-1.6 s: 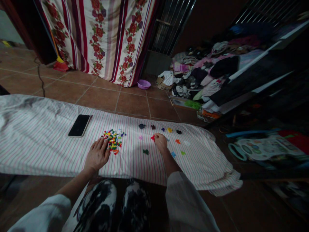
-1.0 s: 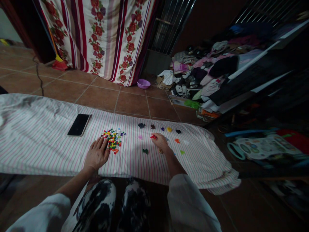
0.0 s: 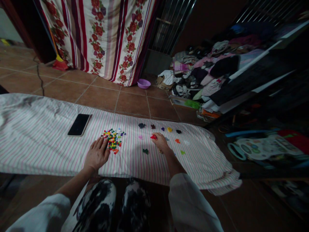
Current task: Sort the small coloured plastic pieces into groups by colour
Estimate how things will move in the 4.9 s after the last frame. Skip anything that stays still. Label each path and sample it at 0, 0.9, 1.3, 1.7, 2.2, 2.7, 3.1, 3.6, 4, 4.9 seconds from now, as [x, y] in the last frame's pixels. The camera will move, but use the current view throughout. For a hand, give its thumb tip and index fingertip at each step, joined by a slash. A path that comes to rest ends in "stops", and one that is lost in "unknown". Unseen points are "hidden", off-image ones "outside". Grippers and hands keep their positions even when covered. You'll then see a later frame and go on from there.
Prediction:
small yellow plastic piece: hidden hidden hidden hidden hidden hidden [120, 143] [126, 141] [145, 136] [153, 134]
right hand: [153, 139]/[151, 135] [143, 136]/[140, 134] [125, 145]/[121, 144] [122, 146]/[118, 145] [122, 146]/[119, 145] [123, 145]/[120, 144] [123, 146]/[120, 144] [128, 145]/[125, 143] [145, 139]/[142, 136] [155, 136]/[152, 135]

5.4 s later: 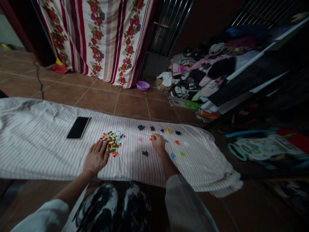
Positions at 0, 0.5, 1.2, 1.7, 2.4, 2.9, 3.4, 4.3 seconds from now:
small dark grey plastic piece: hidden hidden hidden hidden hidden [116, 145] [119, 146] [142, 131]
right hand: [154, 137]/[151, 137] [153, 139]/[152, 136] [121, 148]/[116, 145] [118, 145]/[116, 142] [118, 146]/[116, 144] [118, 146]/[116, 145] [121, 145]/[120, 144] [141, 133]/[140, 131]

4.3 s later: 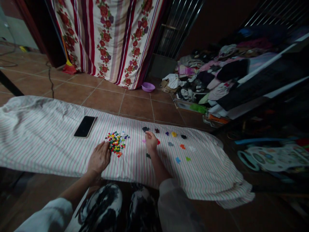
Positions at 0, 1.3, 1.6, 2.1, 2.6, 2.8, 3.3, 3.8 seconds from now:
right hand: [145, 135]/[144, 132] [149, 134]/[148, 129] [149, 133]/[147, 130] [125, 145]/[119, 143] [123, 142]/[119, 139] [123, 142]/[119, 139] stops

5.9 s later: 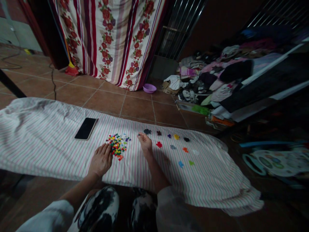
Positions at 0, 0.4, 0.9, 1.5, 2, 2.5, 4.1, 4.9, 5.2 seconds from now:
small dark grey plastic piece: [139, 135] [149, 132] [148, 132] hidden hidden hidden hidden hidden hidden
small dark grey plastic piece: hidden hidden hidden hidden hidden [121, 139] [151, 131] stops
right hand: [139, 137]/[138, 134] [149, 135]/[148, 133] [150, 133]/[148, 131] [143, 134]/[140, 132] [125, 141]/[121, 138] [122, 141]/[120, 140] [152, 132]/[150, 131] stops

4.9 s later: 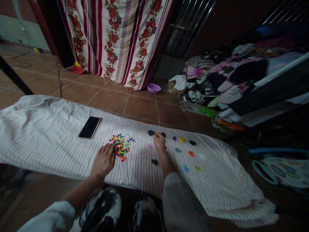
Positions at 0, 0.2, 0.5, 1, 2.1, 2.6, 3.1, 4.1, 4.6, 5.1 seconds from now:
left hand: [113, 154]/[115, 146] [113, 154]/[115, 146] [113, 154]/[115, 146] [113, 154]/[115, 147] [114, 154]/[115, 147] [115, 154]/[116, 146] [113, 154]/[114, 147] [107, 152]/[109, 146] stops

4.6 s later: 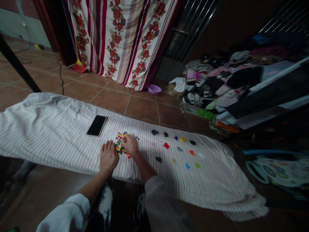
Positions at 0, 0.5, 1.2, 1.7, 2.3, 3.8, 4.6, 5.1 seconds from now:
small light grey plastic piece: [123, 139] [128, 141] [136, 146] [141, 149] [151, 151] [181, 151] [181, 149] hidden

